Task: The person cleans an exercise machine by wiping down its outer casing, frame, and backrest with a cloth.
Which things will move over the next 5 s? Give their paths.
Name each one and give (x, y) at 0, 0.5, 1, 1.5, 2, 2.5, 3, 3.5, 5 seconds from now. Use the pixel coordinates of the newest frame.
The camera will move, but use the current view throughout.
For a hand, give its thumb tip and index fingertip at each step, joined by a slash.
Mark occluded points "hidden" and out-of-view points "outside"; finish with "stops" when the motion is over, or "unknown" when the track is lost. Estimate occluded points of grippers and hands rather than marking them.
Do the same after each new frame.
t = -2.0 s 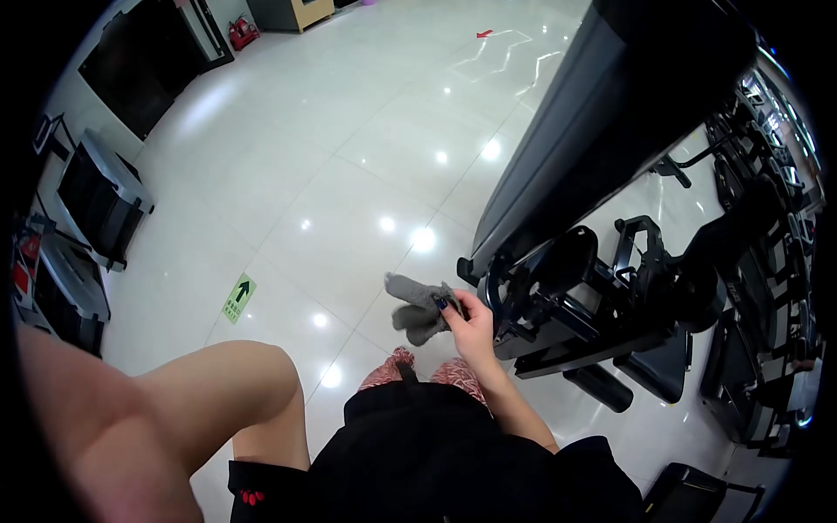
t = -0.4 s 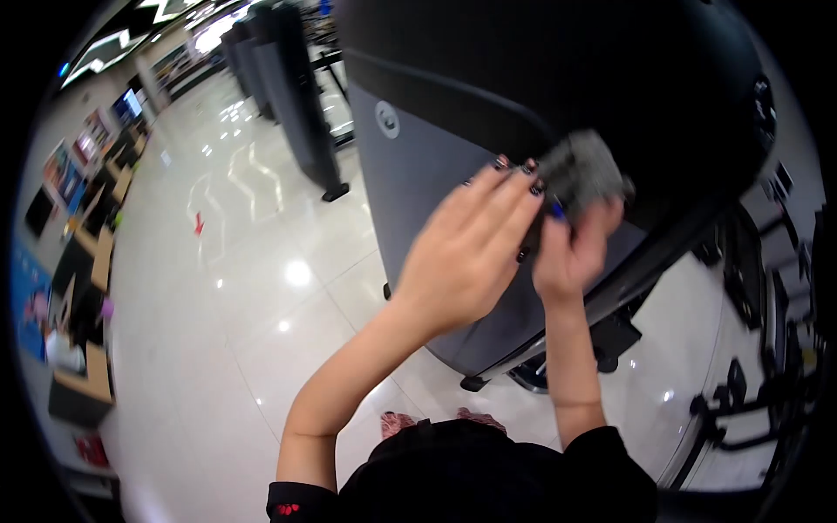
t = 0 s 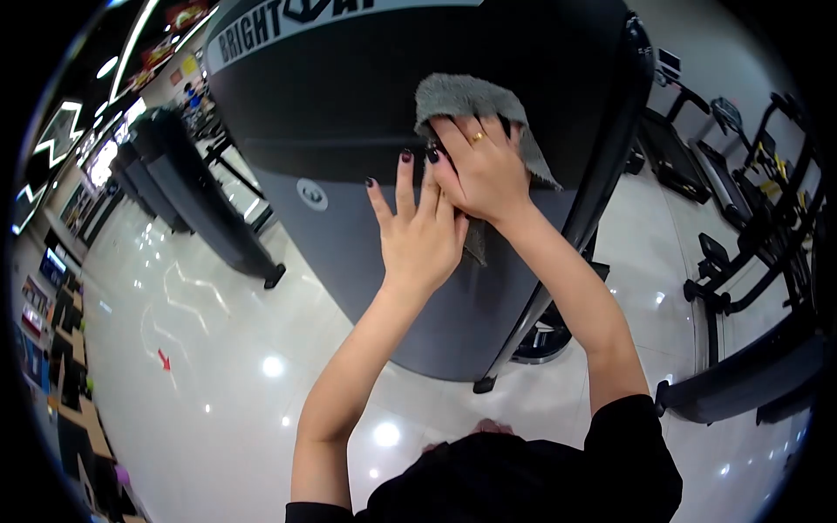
gray cleaning cloth: (476, 131) (547, 94) (569, 93) (467, 83) (375, 91) (340, 103) (323, 121) (304, 90) (259, 135)
left hand: (461, 217)/(446, 172) (498, 178)/(493, 128) (531, 108)/(529, 46) (430, 129)/(398, 82) (375, 145)/(335, 111) (352, 157)/(322, 136) (347, 166)/(320, 148) (317, 145)/(285, 121) (302, 205)/(282, 179)
right hand: (436, 159)/(431, 116) (504, 112)/(520, 73) (539, 24)/outside (395, 70)/(386, 24) (328, 91)/(306, 54) (306, 134)/(278, 106) (303, 149)/(280, 126) (278, 107)/(256, 76) (252, 155)/(239, 137)

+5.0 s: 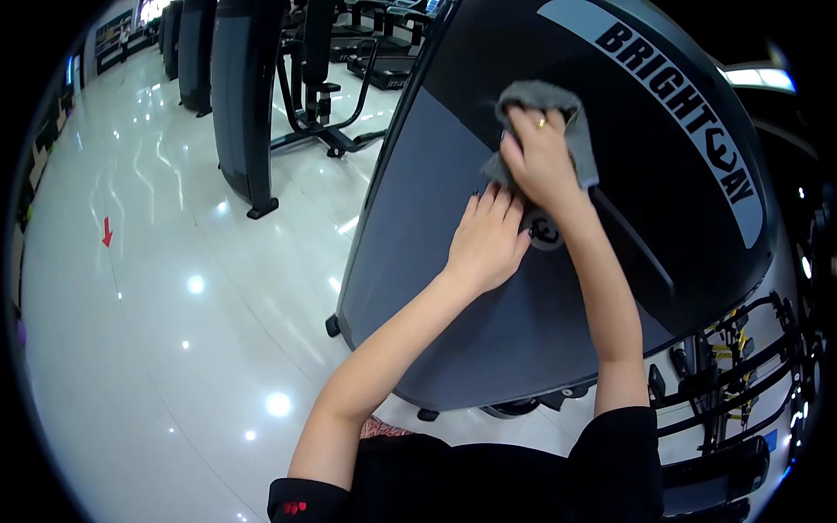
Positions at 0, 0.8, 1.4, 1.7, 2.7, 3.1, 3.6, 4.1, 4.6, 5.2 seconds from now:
gray cleaning cloth: (539, 131) (497, 68) (482, 8) (472, 20) (450, 47) (402, 130) (473, 131) (494, 146) (496, 149) (524, 126)
left hand: (524, 234)/(519, 190) (448, 133)/(456, 104) (420, 73)/(434, 36) (438, 82)/(444, 43) (425, 107)/(428, 78) (385, 181)/(396, 155) (422, 190)/(439, 148) (442, 190)/(458, 152) (444, 174)/(467, 136) (473, 160)/(482, 140)
right hand: (510, 137)/(508, 105) (464, 74)/(474, 46) outside (453, 29)/(450, 6) (421, 48)/(428, 26) (384, 128)/(389, 113) (441, 130)/(463, 115) (478, 134)/(512, 128) (488, 148)/(517, 144) (498, 127)/(518, 113)

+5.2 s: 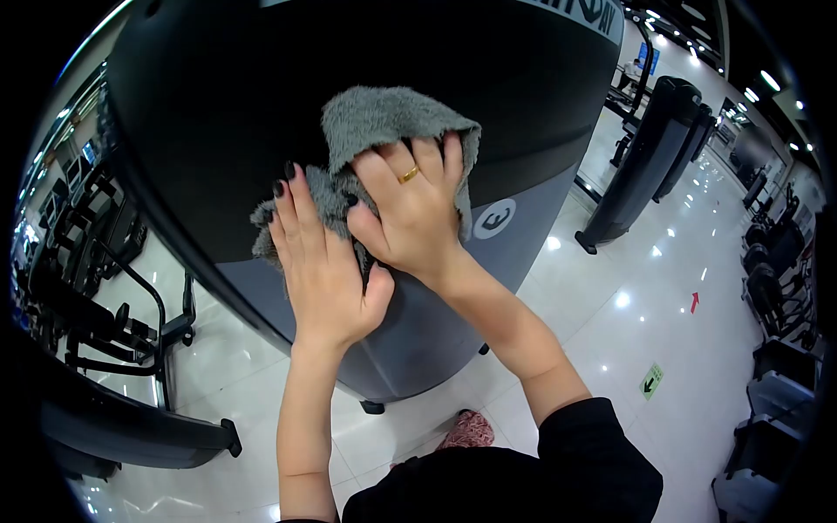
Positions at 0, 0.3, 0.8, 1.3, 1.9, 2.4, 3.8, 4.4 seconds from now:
gray cleaning cloth: (373, 163) (514, 155) (542, 157) (375, 196) (486, 164) (580, 135) (470, 228) (350, 315)
left hand: (378, 260)/(347, 227) (515, 218)/(497, 194) (560, 188)/(574, 172) (332, 234)/(309, 218) (468, 197)/(467, 167) (594, 141)/(597, 127) (454, 272)/(435, 256) (354, 333)/(309, 333)
right hand: (359, 204)/(359, 161) (514, 173)/(529, 126) (556, 170)/(569, 155) (345, 234)/(347, 206) (494, 180)/(498, 159) (584, 138)/(592, 121) (459, 263)/(458, 232) (339, 352)/(320, 335)

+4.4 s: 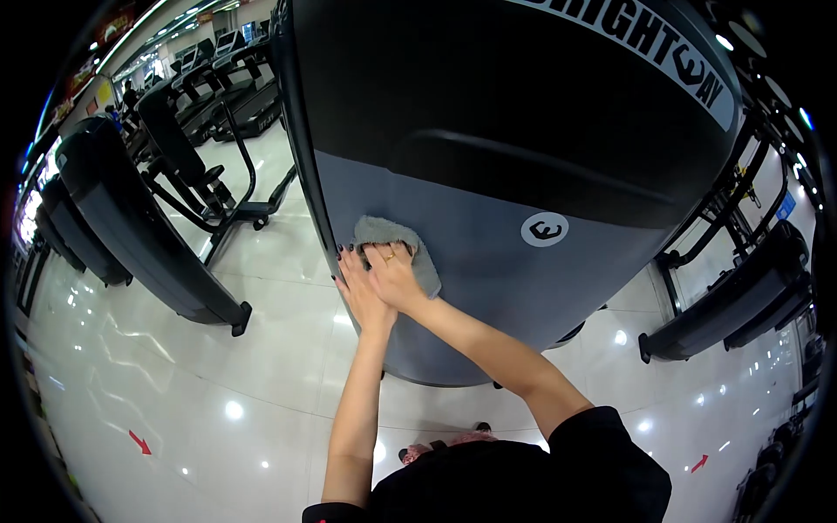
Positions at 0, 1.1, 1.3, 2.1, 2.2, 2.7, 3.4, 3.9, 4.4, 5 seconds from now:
gray cleaning cloth: (395, 252) (651, 237) (657, 236) (666, 212) (651, 208) (350, 283) (168, 328) (145, 286) (125, 245) (97, 184)
left hand: (391, 272)/(356, 249) (646, 244)/(653, 214) (657, 242)/(665, 215) (657, 225)/(662, 187) (633, 221)/(634, 176) (372, 306)/(349, 274) (169, 356)/(165, 351) (135, 296)/(137, 292) (121, 250)/(123, 255) (82, 194)/(81, 191)
right hand: (367, 273)/(361, 248) (648, 259)/(656, 232) (656, 260)/(663, 234) (658, 245)/(665, 216) (637, 240)/(647, 208) (351, 328)/(335, 291) (170, 315)/(162, 292) (151, 283)/(147, 258) (126, 254)/(127, 235) (95, 193)/(93, 183)

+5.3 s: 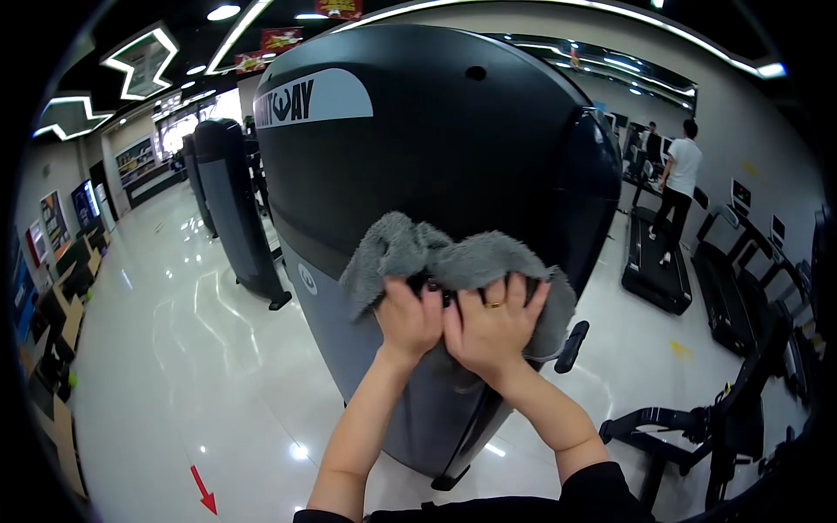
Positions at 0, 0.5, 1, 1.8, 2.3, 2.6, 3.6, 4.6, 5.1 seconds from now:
gray cleaning cloth: (455, 272) (446, 147) (427, 96) (415, 88) (406, 93) (401, 94) (347, 234) (342, 243) (339, 216)
left hand: (424, 284)/(392, 240) (470, 130)/(458, 49) (409, 10)/(417, 16) (376, 17)/(378, 31) (368, 22)/(375, 31) (359, 29)/(367, 31) (336, 218)/(307, 178) (335, 231)/(306, 191) (331, 232)/(328, 191)
right hand: (451, 305)/(457, 279) (480, 153)/(504, 121) (415, 19)/(449, 30) (383, 17)/(449, 25) (377, 21)/(445, 36) (391, 21)/(444, 35) (350, 226)/(348, 183) (360, 238)/(360, 196) (343, 221)/(350, 180)

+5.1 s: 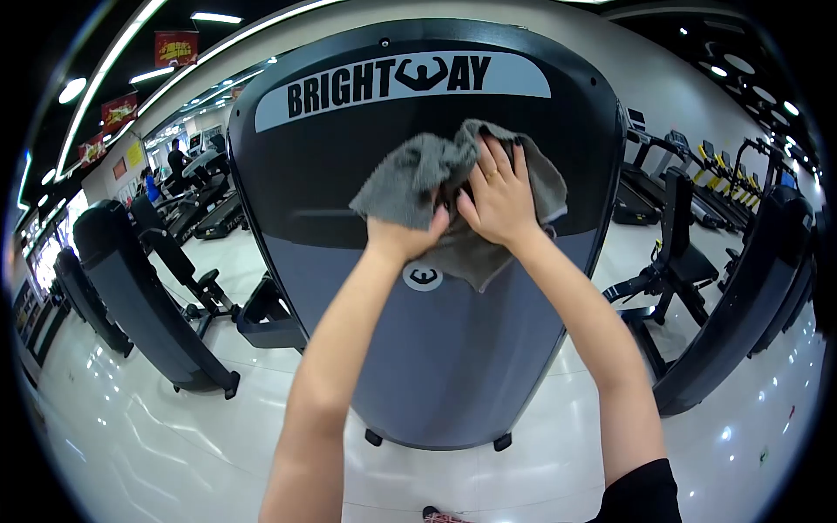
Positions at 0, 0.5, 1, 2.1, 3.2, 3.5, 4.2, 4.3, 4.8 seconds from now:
gray cleaning cloth: (458, 190) (377, 88) (369, 86) (343, 107) (309, 201) (294, 132) (295, 113) (294, 115) (273, 133)
left hand: (443, 211)/(439, 169) (333, 53)/(315, 38) (328, 33)/(329, 33) (319, 60)/(318, 36) (303, 204)/(292, 174) (288, 130)/(277, 100) (253, 93)/(266, 97) (253, 95)/(266, 100) (242, 131)/(249, 126)
right hand: (463, 194)/(468, 153) (376, 48)/(388, 14) (363, 29)/(391, 26) (347, 62)/(358, 28) (303, 196)/(296, 171) (284, 110)/(277, 85) (260, 86)/(272, 80) (257, 88)/(269, 80) (241, 115)/(249, 109)

